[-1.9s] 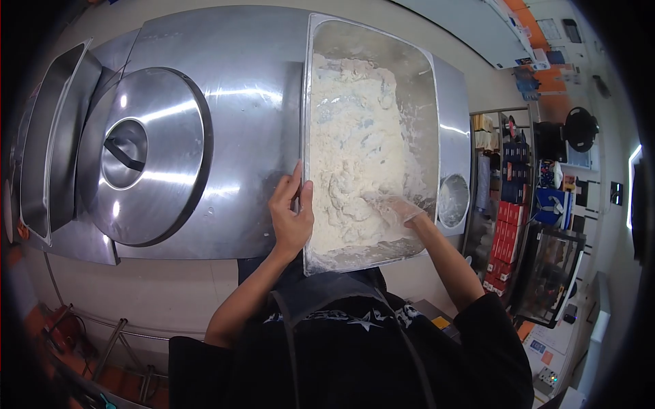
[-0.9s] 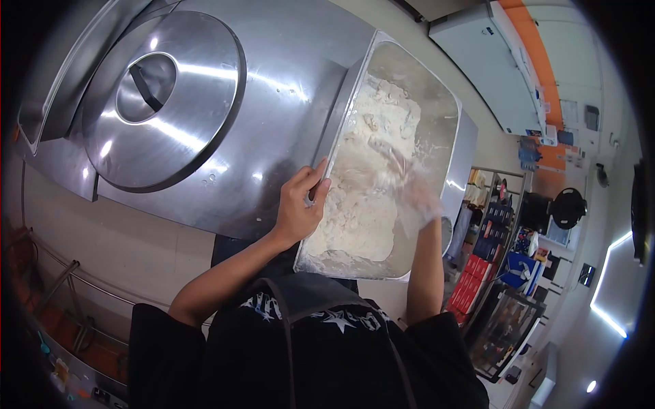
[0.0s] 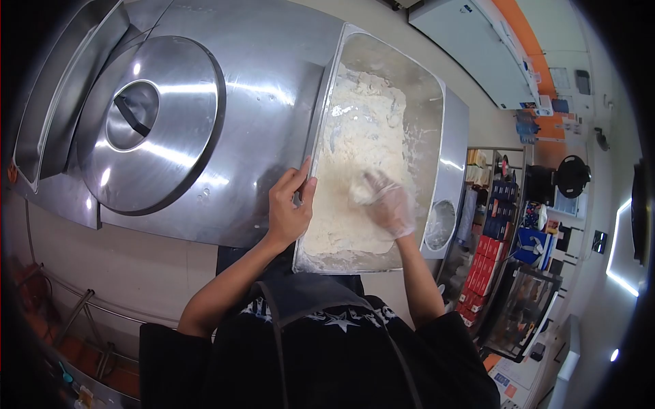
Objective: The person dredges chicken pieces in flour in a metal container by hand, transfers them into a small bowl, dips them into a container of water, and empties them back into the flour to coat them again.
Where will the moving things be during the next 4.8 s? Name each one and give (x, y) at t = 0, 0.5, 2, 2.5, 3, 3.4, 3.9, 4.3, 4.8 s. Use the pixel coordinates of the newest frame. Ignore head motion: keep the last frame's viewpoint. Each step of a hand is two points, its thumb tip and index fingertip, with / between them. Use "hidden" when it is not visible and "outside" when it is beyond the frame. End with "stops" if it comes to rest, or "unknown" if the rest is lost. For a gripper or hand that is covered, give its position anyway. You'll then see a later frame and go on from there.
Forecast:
flour-coated chicken pieces: (362, 191) (373, 191) (344, 217) (335, 222) (355, 192) (342, 201) (327, 217) (367, 205) (350, 211)
right hand: (358, 203)/(363, 173) (391, 193)/(401, 165) (381, 200)/(385, 192) (348, 200)/(338, 194) (370, 203)/(375, 177) (354, 150)/(358, 130) (326, 232)/(322, 197) (364, 200)/(366, 175) (382, 201)/(376, 193)

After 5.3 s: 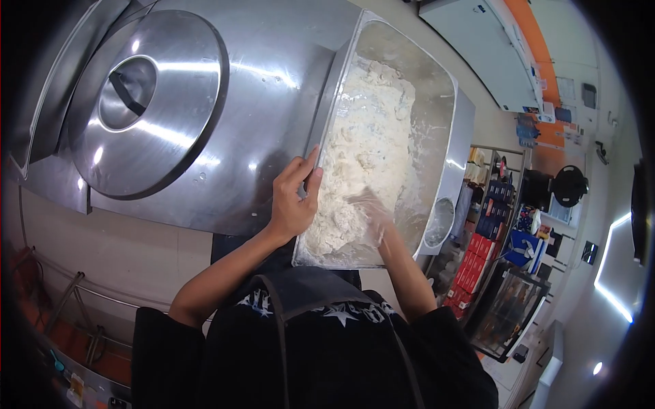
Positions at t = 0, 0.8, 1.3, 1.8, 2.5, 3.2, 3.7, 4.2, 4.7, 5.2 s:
flour-coated chicken pieces: (343, 217) (337, 186) (353, 195) (353, 174) (373, 190) (373, 190) (361, 184) (357, 217) (345, 214) (348, 202)
left hand: (319, 170)/(319, 146) (318, 171)/(317, 147) (319, 171)/(318, 148) (322, 175)/(318, 147) (400, 240)/(424, 232) (400, 239)/(418, 231) (322, 163)/(318, 148) (323, 160)/(318, 146) stops
right hand: (346, 184)/(345, 170) (320, 194)/(322, 146) (350, 200)/(355, 173) (344, 181)/(346, 150) (438, 175)/(440, 151) (453, 188)/(463, 162) (353, 169)/(347, 150) (372, 189)/(356, 177) (382, 215)/(378, 203) (360, 183)/(356, 168)

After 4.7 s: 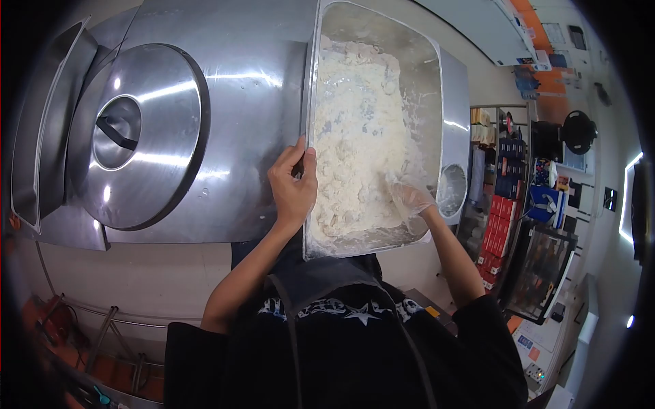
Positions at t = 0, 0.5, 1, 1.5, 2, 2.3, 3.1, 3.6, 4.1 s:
flour-coated chicken pieces: (350, 199) (347, 188) (345, 188) (365, 171) (348, 184) (351, 180) (363, 182) (356, 191) (356, 176)
right hand: (390, 194)/(384, 182) (359, 165)/(353, 152) (334, 196)/(335, 144) (352, 178)/(358, 153) (315, 142)/(313, 123) (382, 144)/(381, 130) (370, 184)/(364, 158) (372, 194)/(367, 181) (353, 173)/(358, 143)

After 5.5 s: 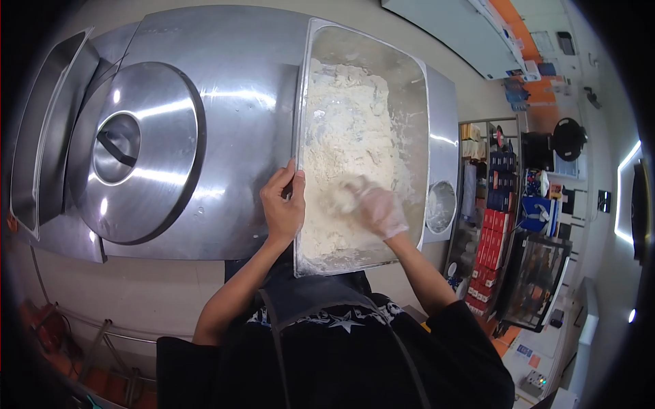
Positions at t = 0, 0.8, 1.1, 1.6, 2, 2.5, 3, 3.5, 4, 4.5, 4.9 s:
flour-coated chicken pieces: (345, 199) (338, 210) (341, 213) (364, 177) (338, 217) (330, 229) (344, 196) (340, 158) (324, 199) (351, 188) (324, 204)
right hand: (340, 214)/(347, 185) (373, 178)/(375, 174) (352, 212)/(344, 207) (358, 185)/(358, 161) (361, 214)/(358, 206) (336, 205)/(317, 210) (362, 188)/(350, 180) (363, 127)/(367, 111) (320, 216)/(313, 175) (353, 160)/(355, 150) (324, 213)/(318, 189)

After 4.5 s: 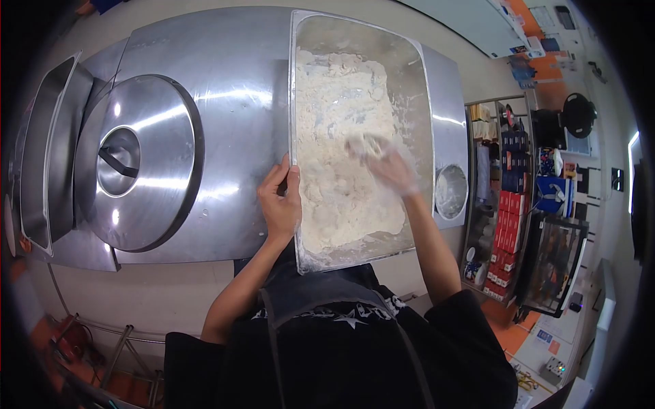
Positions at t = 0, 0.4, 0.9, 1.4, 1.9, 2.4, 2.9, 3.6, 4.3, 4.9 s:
flour-coated chicken pieces: (353, 179) (328, 197) (343, 213) (336, 203) (352, 186) (343, 183) (361, 196) (365, 171) (325, 179) (331, 191)
left hand: (295, 168)/(290, 155) (295, 166)/(290, 153) (296, 164)/(288, 151) (294, 167)/(286, 152) (294, 167)/(288, 155) (294, 168)/(289, 154) (293, 166)/(288, 152) (294, 167)/(289, 155) (294, 171)/(280, 147) (390, 228)/(407, 210)
right hand: (351, 149)/(355, 139) (325, 206)/(319, 183) (331, 226)/(326, 209) (331, 217)/(320, 204) (345, 184)/(336, 163) (340, 183)/(331, 176) (377, 180)/(374, 177) (363, 169)/(366, 161) (347, 150)/(337, 138) (379, 146)/(378, 130)

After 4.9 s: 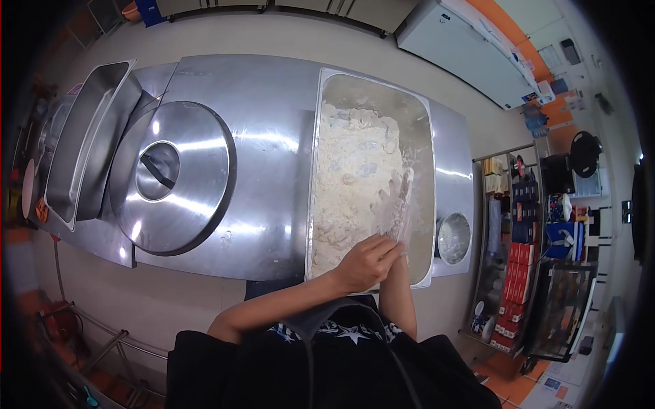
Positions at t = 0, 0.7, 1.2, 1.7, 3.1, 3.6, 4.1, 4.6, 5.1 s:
flour-coated chicken pieces: (340, 223) (339, 224) (377, 223) (358, 237) (347, 204) (334, 231) (405, 205) (359, 208) (360, 228)
left hand: (388, 258)/(403, 242) (309, 198)/(305, 186) stops
right hand: (386, 191)/(386, 177) (326, 226)/(320, 196) (379, 230)/(375, 206) (383, 228)/(376, 222) (356, 177)/(353, 158) (339, 237)/(328, 218) (377, 219)/(384, 191) (333, 212)/(331, 183) (370, 240)/(366, 223)

